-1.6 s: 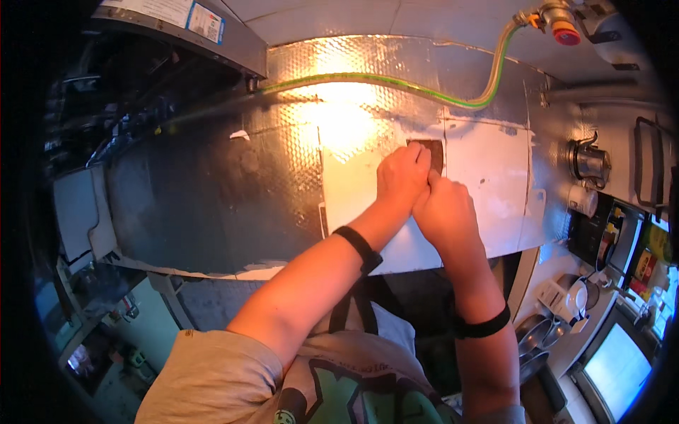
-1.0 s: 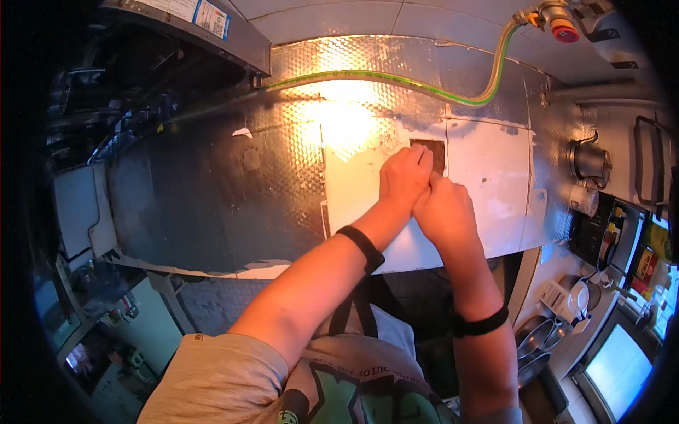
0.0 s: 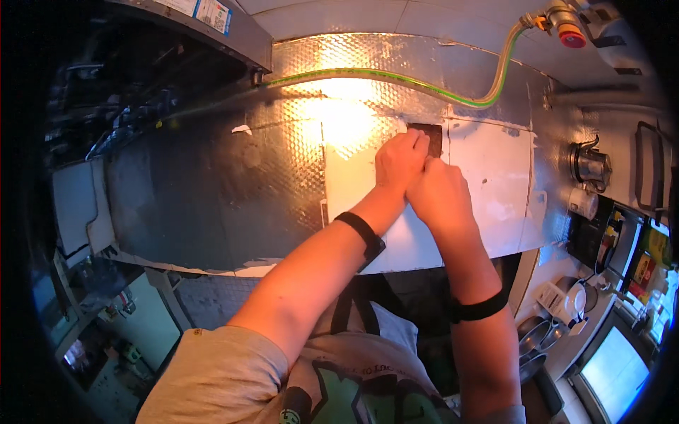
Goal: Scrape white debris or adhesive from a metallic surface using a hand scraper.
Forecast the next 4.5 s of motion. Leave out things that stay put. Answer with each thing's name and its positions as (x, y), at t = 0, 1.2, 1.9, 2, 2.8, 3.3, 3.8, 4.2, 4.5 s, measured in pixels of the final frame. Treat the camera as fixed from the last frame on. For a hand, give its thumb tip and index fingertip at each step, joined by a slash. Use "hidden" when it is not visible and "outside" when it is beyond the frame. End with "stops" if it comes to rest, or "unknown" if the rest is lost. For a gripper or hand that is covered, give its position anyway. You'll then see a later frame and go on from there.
metal hand scraper with black handle: (433, 147) (430, 149) (427, 153) (426, 142) (433, 167) (436, 156) (434, 155) (430, 166) (425, 175)
left hand: (424, 154)/(423, 142) (420, 151)/(420, 141) (416, 153)/(416, 143) (417, 146)/(417, 136) (425, 166)/(425, 150) (425, 159)/(426, 148) (426, 156)/(426, 147) (417, 163)/(418, 158) (412, 176)/(417, 162)
right hand: (421, 175)/(425, 176) (420, 174)/(423, 174) (416, 174)/(419, 176) (414, 167)/(417, 169) (422, 186)/(424, 185) (422, 177)/(424, 178) (422, 179)/(426, 185) (418, 183)/(420, 183) (414, 204)/(418, 190)

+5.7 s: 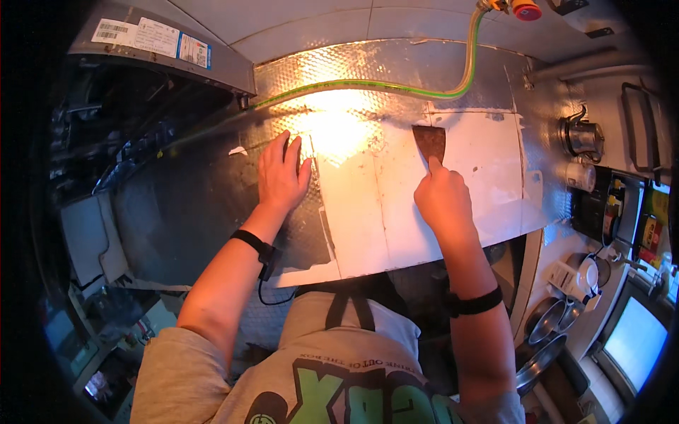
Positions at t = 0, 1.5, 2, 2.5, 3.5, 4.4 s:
left hand: (307, 161)/(298, 139) (416, 171)/(419, 150) (418, 169)/(417, 153) (422, 170)/(420, 150) (425, 164)/(424, 145) (416, 167)/(417, 148)
right hand: (431, 182)/(434, 172) (422, 178)/(422, 183) (423, 178)/(426, 179) (423, 179)/(424, 178) (428, 173)/(429, 172) (422, 178)/(423, 180)

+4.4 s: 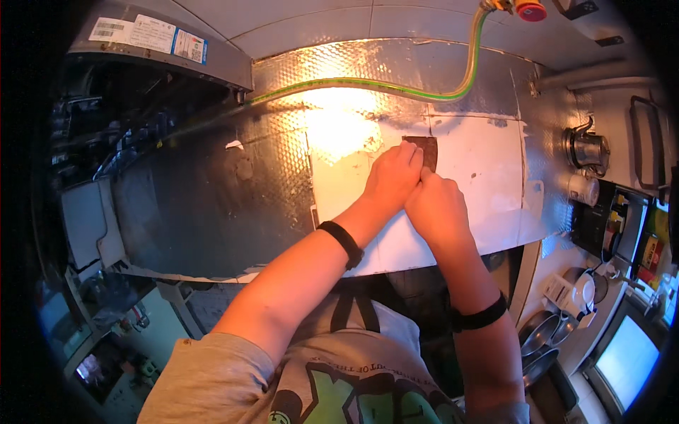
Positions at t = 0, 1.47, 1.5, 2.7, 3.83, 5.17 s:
metal hand scraper with black handle: (429, 160) (421, 147) (420, 142) (419, 155) (423, 150) (422, 148)
left hand: (413, 168)/(415, 148) (409, 158)/(411, 138) (408, 154)/(410, 133) (403, 166)/(407, 145) stops

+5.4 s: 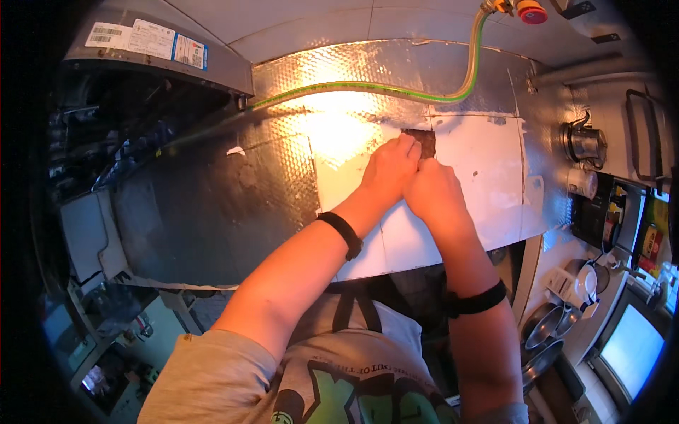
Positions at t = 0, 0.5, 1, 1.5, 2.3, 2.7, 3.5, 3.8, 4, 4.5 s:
metal hand scraper with black handle: (426, 152) (428, 153) (432, 161) (434, 155) (436, 149) (439, 157) (439, 157) (439, 154) (441, 143) (441, 146)
left hand: (413, 163)/(417, 144) (414, 165)/(417, 145) (415, 169)/(419, 151) (420, 168)/(422, 149) (422, 162)/(424, 143) (427, 164)/(425, 154) (426, 164)/(426, 147) (425, 165)/(426, 148) (429, 156)/(426, 144) (431, 156)/(428, 146)
right hand: (415, 176)/(418, 181) (416, 178)/(420, 184) (421, 177)/(423, 183) (423, 176)/(428, 179) (425, 171)/(431, 177) (430, 176)/(432, 177) (430, 172)/(432, 173) (430, 172)/(432, 173) (433, 168)/(434, 170) (434, 168)/(435, 171)

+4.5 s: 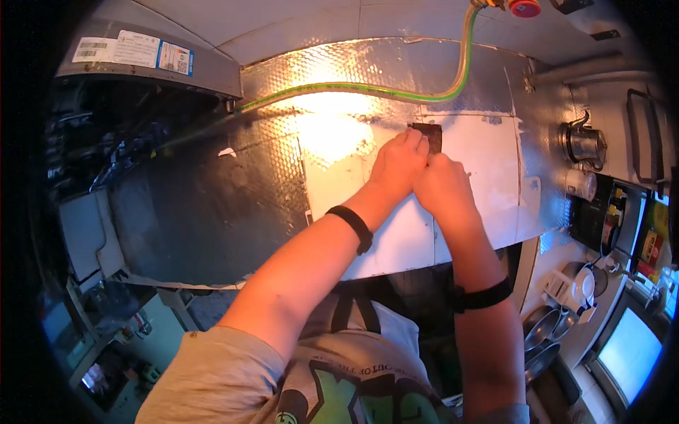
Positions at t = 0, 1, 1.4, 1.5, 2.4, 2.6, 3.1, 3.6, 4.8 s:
metal hand scraper with black handle: (433, 146) (436, 155) (435, 141) (438, 154) (433, 139) (432, 145) (434, 160) (430, 169) (436, 160)
left hand: (423, 157)/(420, 147) (425, 165)/(422, 148) (422, 154)/(422, 136) (427, 163)/(425, 146) (422, 152)/(420, 138) (421, 158)/(422, 135) (406, 131)/(400, 117) (406, 112)/(401, 109) (398, 106)/(396, 105)
right hand: (425, 168)/(426, 172) (429, 172)/(429, 174) (427, 166)/(427, 166) (427, 170)/(428, 170) (428, 166)/(427, 162) (427, 173)/(426, 166) (438, 195)/(437, 173) (431, 205)/(433, 181) (435, 197)/(449, 175)

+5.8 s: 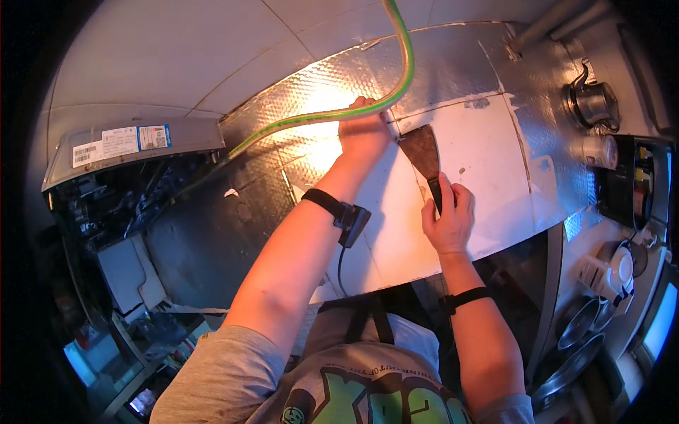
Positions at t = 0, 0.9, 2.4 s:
left hand: (381, 112)/(376, 111) (387, 110)/(374, 112) (293, 152)/(290, 163)

